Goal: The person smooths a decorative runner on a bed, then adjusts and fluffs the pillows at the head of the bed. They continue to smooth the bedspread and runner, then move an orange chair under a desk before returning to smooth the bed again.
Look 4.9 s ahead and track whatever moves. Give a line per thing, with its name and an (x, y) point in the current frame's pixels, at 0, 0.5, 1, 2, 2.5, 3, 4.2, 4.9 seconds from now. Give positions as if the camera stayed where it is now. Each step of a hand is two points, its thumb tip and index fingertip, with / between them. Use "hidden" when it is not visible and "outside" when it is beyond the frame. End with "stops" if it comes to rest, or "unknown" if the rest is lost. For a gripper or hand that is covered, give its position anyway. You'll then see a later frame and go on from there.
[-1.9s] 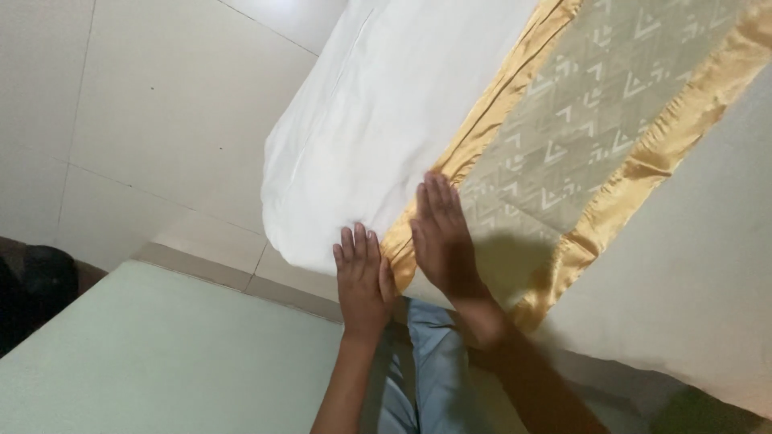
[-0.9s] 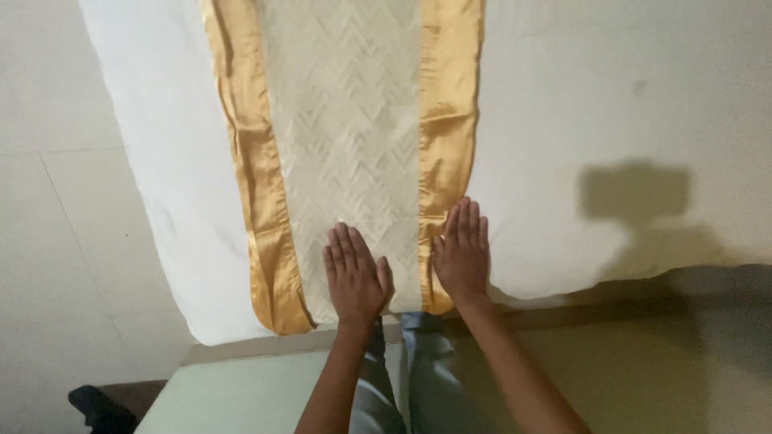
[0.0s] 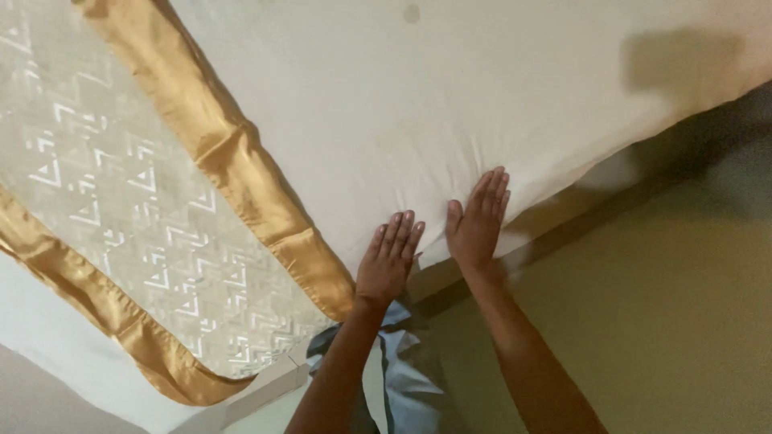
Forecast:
left hand: (414, 251)/(418, 220) (425, 226)/(408, 180) (427, 303)/(426, 272) unknown
right hand: (454, 198)/(492, 170) (452, 178)/(498, 146) (452, 268)/(485, 250) unknown

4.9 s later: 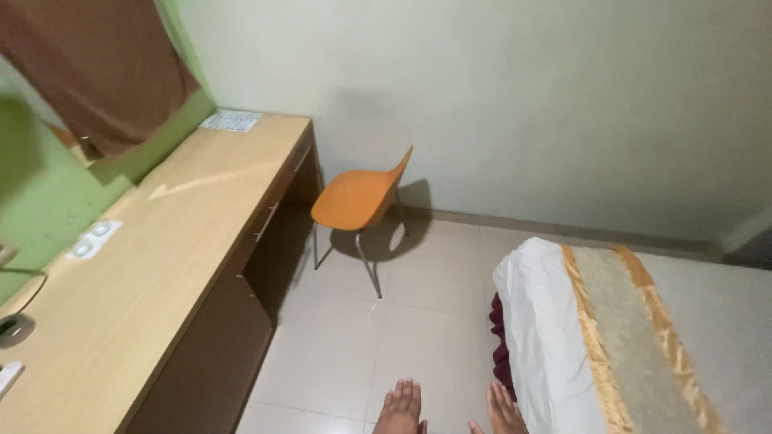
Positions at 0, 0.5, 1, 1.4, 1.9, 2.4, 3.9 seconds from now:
orange chair: (361, 203) (361, 203) (361, 203) (361, 203) (361, 203) (361, 203) (376, 220)
right hand: (474, 419)/(493, 385) (506, 387)/(538, 371) (513, 305)/(541, 294) (503, 272)/(529, 260) (470, 205)/(485, 190) (431, 174)/(435, 160) (421, 197)/(404, 194)

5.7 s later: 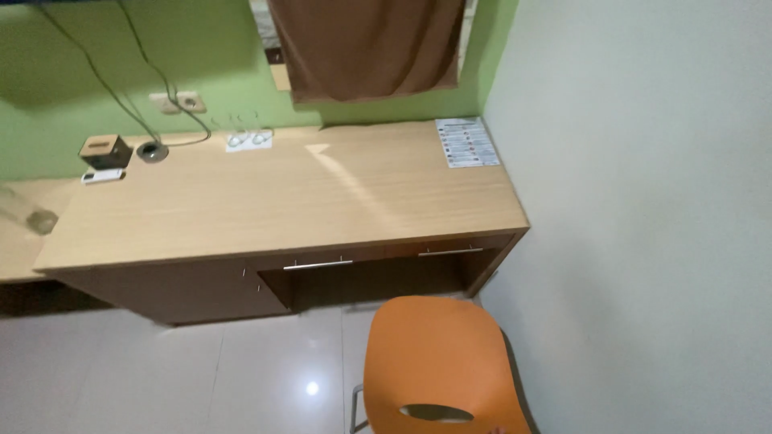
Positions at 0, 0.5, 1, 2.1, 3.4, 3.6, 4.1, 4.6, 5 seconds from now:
orange chair: hidden hidden (430, 360) (414, 324) (413, 300) (411, 297) (410, 288) (410, 286) (419, 292)

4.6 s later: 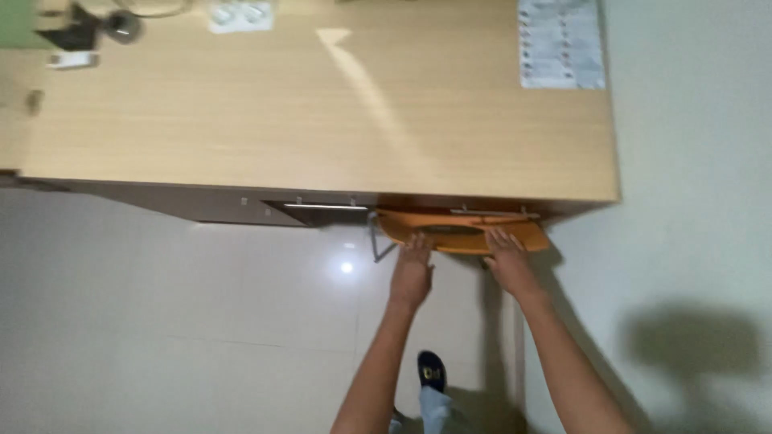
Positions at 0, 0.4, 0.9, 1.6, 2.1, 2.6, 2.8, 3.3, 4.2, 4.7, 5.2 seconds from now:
orange chair: (456, 230) (483, 234) stops
left hand: (428, 266)/(427, 245) (287, 346)/(264, 326) outside outside outside outside outside outside outside outside outside
right hand: (487, 253)/(487, 228) (330, 307)/(324, 274) outside outside outside outside outside outside outside outside outside

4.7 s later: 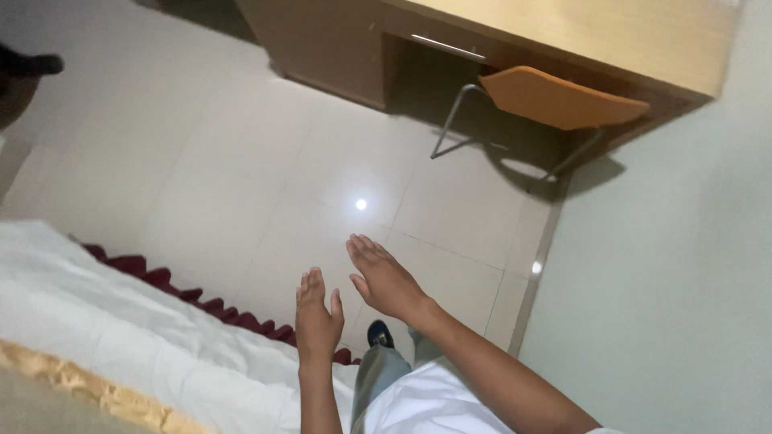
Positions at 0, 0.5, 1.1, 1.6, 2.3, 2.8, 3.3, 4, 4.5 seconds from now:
left hand: (334, 290)/(317, 268) (412, 261)/(408, 234) (453, 255)/(451, 228) (401, 259)/(383, 233) outside outside outside outside outside
right hand: (354, 277)/(350, 242) (448, 273)/(464, 244) (498, 264)/(515, 238) (435, 250)/(431, 217) outside outside outside outside unknown

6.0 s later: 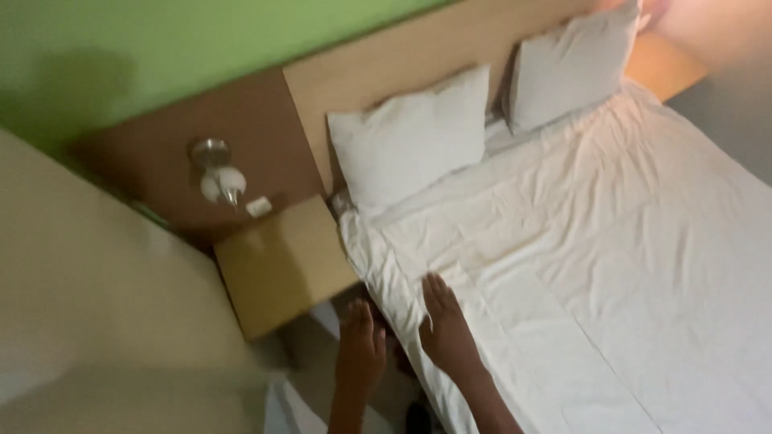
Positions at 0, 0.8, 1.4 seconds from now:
left hand: (383, 328)/(364, 301) (365, 248)/(356, 234) (374, 240)/(361, 228)
right hand: (424, 318)/(424, 282) (387, 238)/(396, 218) (380, 255)/(388, 238)

